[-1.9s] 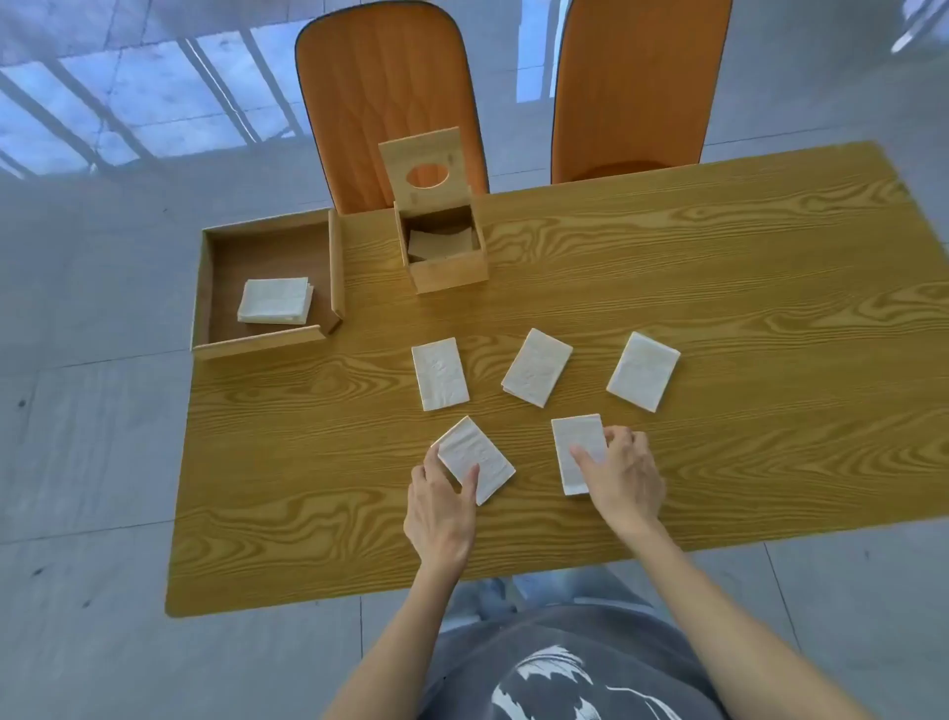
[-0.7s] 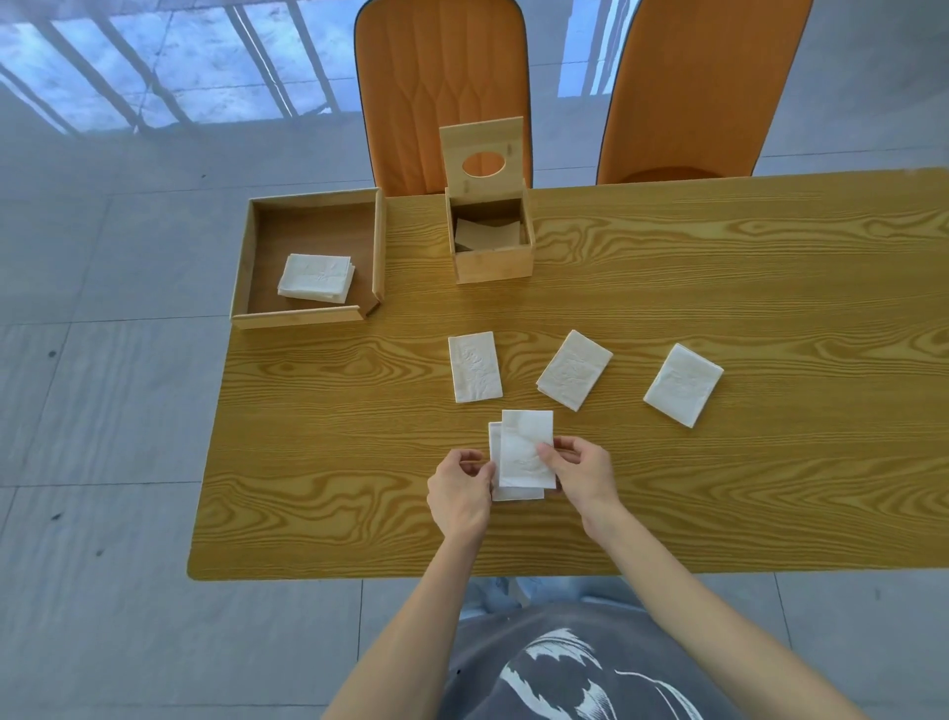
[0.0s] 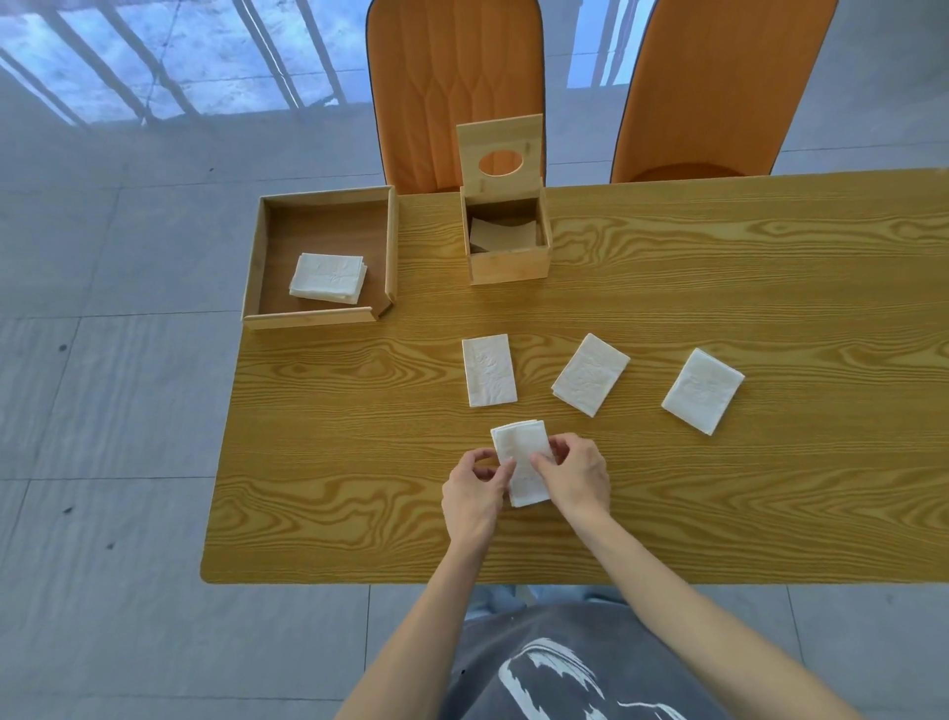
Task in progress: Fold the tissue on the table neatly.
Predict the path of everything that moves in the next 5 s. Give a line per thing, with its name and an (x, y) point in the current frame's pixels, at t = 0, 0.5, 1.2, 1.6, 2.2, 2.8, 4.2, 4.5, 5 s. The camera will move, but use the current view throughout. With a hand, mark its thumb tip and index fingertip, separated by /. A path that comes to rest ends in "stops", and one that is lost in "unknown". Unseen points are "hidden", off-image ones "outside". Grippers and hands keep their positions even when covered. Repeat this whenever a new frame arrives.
folded white tissue: (523, 462) (493, 447) (458, 419) (467, 419) hidden hidden hidden hidden hidden
folded white tissue: (489, 370) (489, 370) (480, 363) (491, 369) (495, 411) (513, 399) hidden hidden hidden
folded white tissue: (590, 374) (590, 374) (590, 374) (590, 374) (590, 374) (580, 376) (523, 397) stops
left hand: (512, 454)/(497, 453) (491, 434)/(481, 427) (409, 396)/(435, 401) (427, 397)/(447, 400) (486, 418)/(465, 401) (470, 379)/(489, 383) (493, 380)/(497, 383) (511, 396)/(495, 383) (503, 393)/(489, 384)
right hand: (535, 453)/(549, 443) (495, 432)/(505, 423) (498, 367)/(509, 364) (508, 375)/(513, 370) (527, 397)/(544, 388) (594, 370)/(610, 372) (534, 387)/(538, 383) (532, 386)/(550, 381) (693, 376)/(724, 380)

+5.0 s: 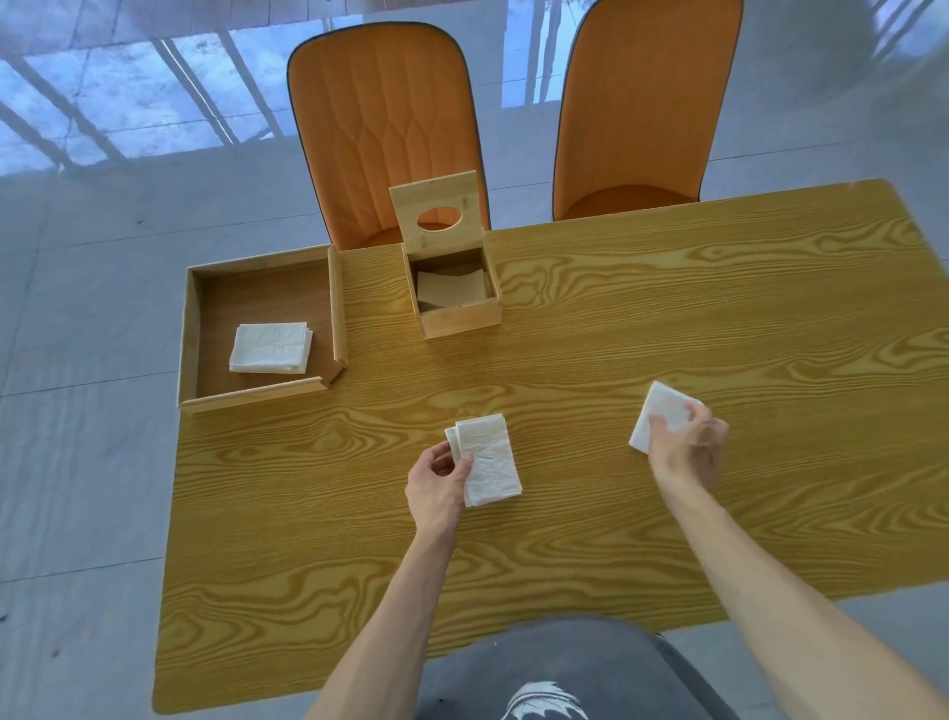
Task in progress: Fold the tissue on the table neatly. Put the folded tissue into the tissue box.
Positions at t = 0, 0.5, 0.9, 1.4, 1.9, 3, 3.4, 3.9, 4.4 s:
folded white tissue: (663, 419) (642, 420) (596, 407) (499, 445) (487, 459) (496, 461) (503, 463) (499, 444) (458, 285)
left hand: (469, 454)/(454, 443) (471, 456)/(452, 445) (471, 461)/(453, 446) (466, 461)/(452, 447) (467, 448)/(457, 440) (482, 476)/(475, 457) (485, 482)/(480, 461) (474, 437)/(471, 434) (426, 271)/(420, 271)
right hand: (655, 413)/(685, 411) (650, 422)/(671, 420) (612, 402)/(613, 404) (507, 443)/(512, 435) (499, 450)/(512, 448) (512, 471)/(513, 457) (514, 474)/(515, 457) (518, 438)/(520, 425) (484, 268)/(490, 261)

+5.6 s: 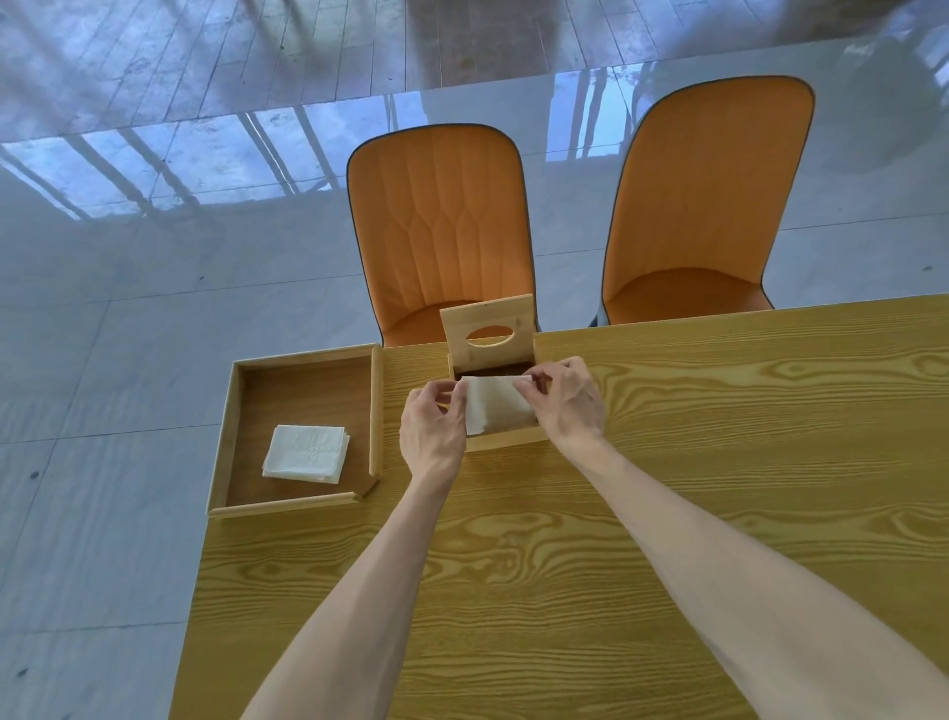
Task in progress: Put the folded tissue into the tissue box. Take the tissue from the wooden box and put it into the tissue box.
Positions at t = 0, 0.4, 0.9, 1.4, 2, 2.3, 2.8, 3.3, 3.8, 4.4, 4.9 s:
stack of white tissues: (305, 453) (305, 453) (305, 453) (305, 453) (302, 452) (302, 458) (301, 468) (286, 453) (371, 408) (497, 392) (497, 401)
left hand: (461, 376)/(455, 384) (462, 385)/(444, 376) (396, 331)/(405, 342) (240, 401)/(248, 412) (272, 429)/(257, 422) (282, 447)/(271, 442) (286, 466)/(270, 447) (287, 457)/(271, 440) (351, 415)/(359, 405) (465, 378)/(457, 379) (464, 380)/(448, 374)
right hand: (517, 380)/(530, 376) (524, 384)/(545, 364) (547, 282)/(552, 286) (330, 363)/(340, 359) (319, 441)/(332, 452) (326, 448)/(347, 441) (325, 464)/(350, 434) (300, 445)/(309, 438) (406, 398)/(410, 387) (528, 367)/(535, 367) (525, 377)/(534, 367)

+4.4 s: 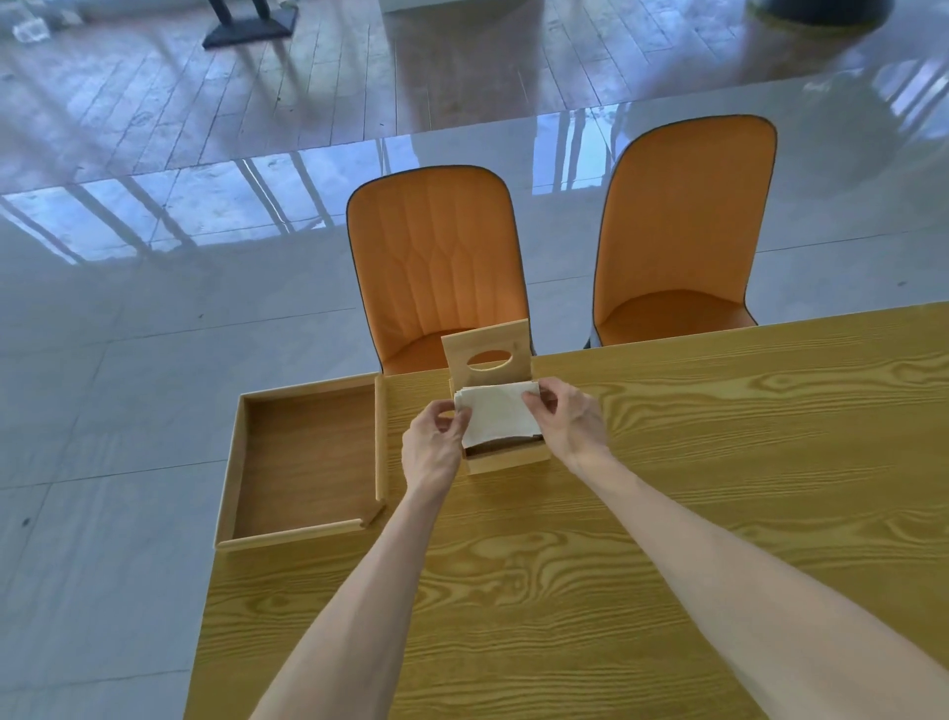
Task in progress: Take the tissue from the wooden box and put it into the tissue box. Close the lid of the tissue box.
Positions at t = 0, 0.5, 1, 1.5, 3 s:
wooden tissue box lid with oval hole: (488, 356) (488, 356) (488, 356) (492, 361) (500, 414)
left hand: (467, 401)/(459, 402) (466, 403)/(450, 398) (420, 342)/(438, 356) (445, 342)/(438, 355) (474, 453)/(457, 436)
right hand: (527, 388)/(533, 387) (525, 398)/(532, 388) (548, 319)/(547, 336) (526, 317)/(528, 340) (542, 435)/(551, 414)

